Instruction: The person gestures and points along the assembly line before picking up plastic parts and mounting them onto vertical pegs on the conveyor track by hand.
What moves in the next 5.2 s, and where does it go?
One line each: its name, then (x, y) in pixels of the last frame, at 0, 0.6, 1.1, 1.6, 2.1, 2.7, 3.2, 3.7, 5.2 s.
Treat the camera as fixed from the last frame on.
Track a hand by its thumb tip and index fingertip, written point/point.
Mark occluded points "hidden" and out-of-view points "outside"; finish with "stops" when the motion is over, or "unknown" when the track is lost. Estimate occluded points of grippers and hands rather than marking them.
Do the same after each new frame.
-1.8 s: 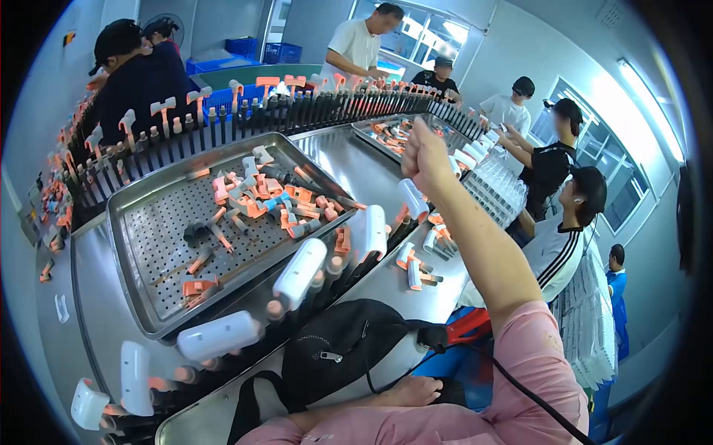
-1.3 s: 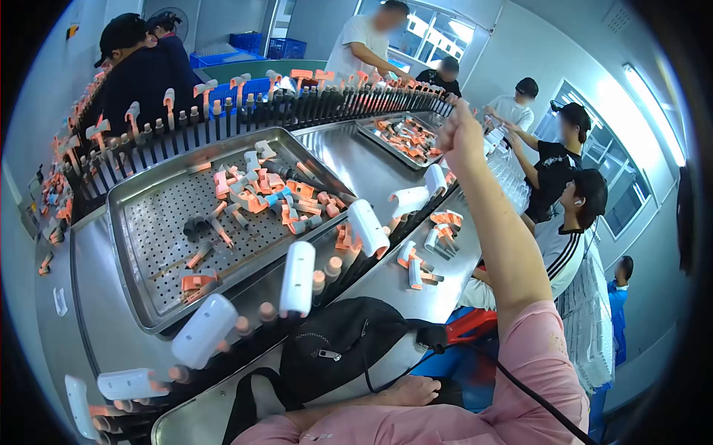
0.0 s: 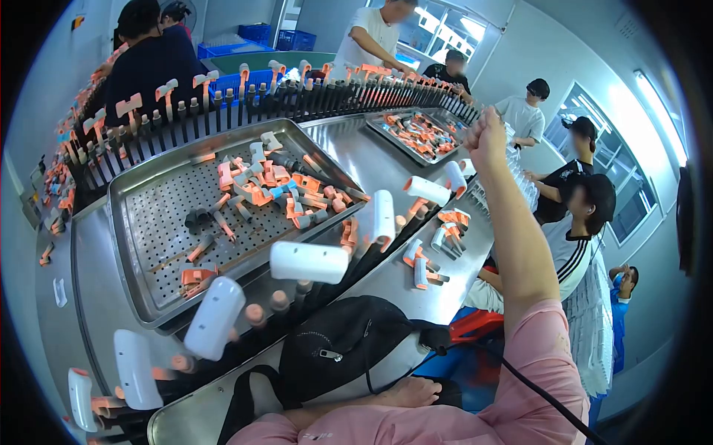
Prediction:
right hand: (488, 106)/(484, 129) (466, 123)/(464, 145) (484, 119)/(481, 141) (487, 105)/(484, 127) (485, 100)/(482, 121) (473, 120)/(469, 138) (478, 114)/(473, 131) (490, 97)/(485, 116) (413, 150)/(418, 156)

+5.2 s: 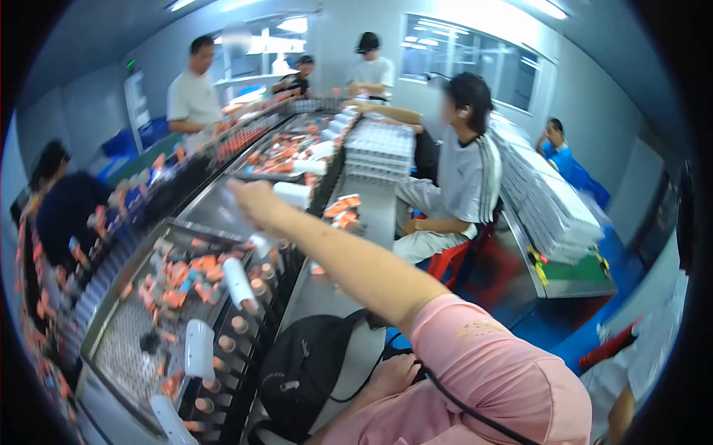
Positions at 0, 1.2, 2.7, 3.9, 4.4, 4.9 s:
right hand: (227, 200)/(238, 200) (243, 158)/(255, 180) (262, 124)/(273, 147) (253, 156)/(266, 177) (239, 153)/(252, 175) (258, 124)/(267, 147)

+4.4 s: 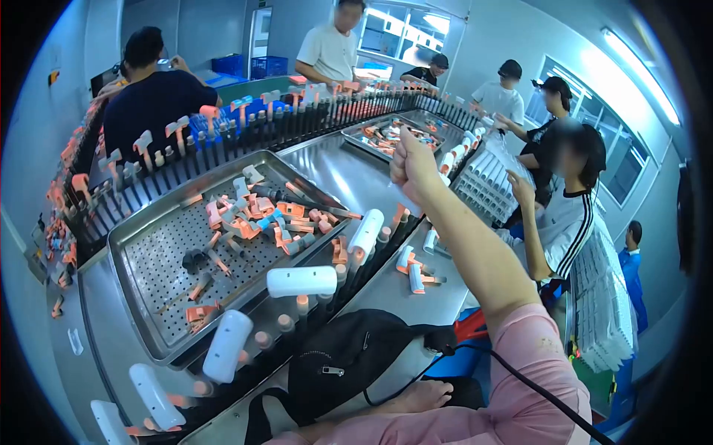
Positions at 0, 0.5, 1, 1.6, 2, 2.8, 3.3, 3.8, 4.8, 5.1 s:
right hand: (404, 123)/(409, 151) (432, 105)/(433, 132) (435, 112)/(435, 135) (435, 103)/(434, 124) (422, 126)/(425, 149) (414, 116)/(417, 145) (422, 104)/(424, 132) (410, 112)/(414, 144) (425, 99)/(428, 128) (414, 115)/(417, 142)

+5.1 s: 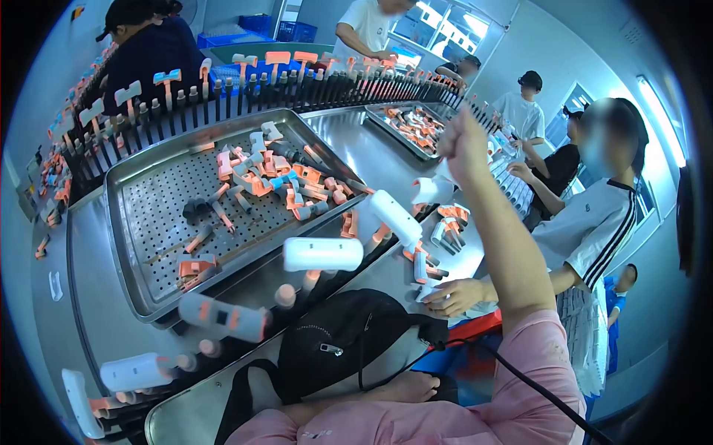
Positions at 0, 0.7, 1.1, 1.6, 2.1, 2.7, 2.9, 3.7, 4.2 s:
right hand: (464, 105)/(462, 132) (470, 118)/(468, 139) (473, 119)/(470, 140) (486, 124)/(482, 143) (494, 103)/(490, 123) (480, 117)/(476, 137) (489, 101)/(484, 121) (474, 114)/(470, 132) (482, 111)/(479, 129)

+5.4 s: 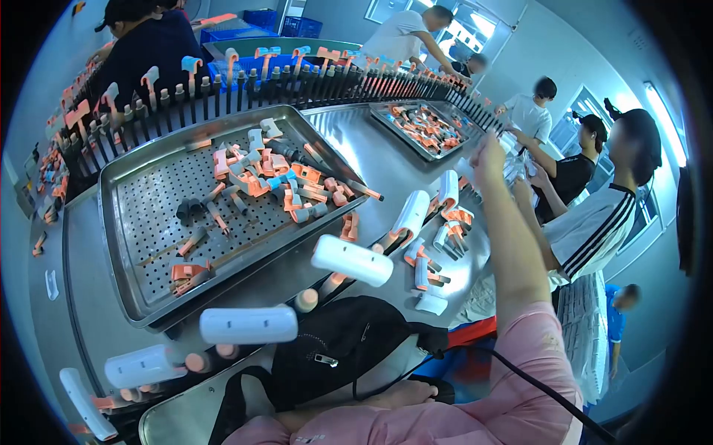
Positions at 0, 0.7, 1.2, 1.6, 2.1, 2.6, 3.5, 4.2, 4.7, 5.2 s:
left hand: (431, 398)/(428, 396) (432, 400)/(430, 395) (431, 398)/(431, 394) (431, 398)/(433, 393) (430, 397)/(431, 392) (431, 399)/(433, 393) (489, 342)/(474, 354) (523, 106)/(504, 160) (477, 106)/(470, 151) (483, 114)/(480, 159)
right hand: (500, 118)/(493, 136) (512, 100)/(507, 118) (510, 108)/(504, 126) (514, 97)/(508, 115) (512, 97)/(506, 113) (547, 146)/(541, 170) (434, 391)/(428, 397) stops

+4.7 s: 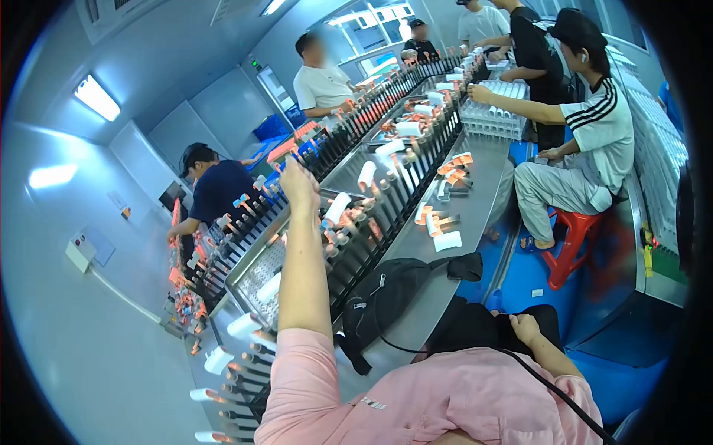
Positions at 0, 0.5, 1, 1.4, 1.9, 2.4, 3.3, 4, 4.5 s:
left hand: (289, 158)/(300, 174) (300, 153)/(313, 168) (304, 159)/(317, 168) (312, 158)/(325, 167) (312, 158)/(324, 172) (315, 150)/(328, 166) (317, 154)/(331, 170) (316, 154)/(332, 167) (313, 145)/(326, 158)

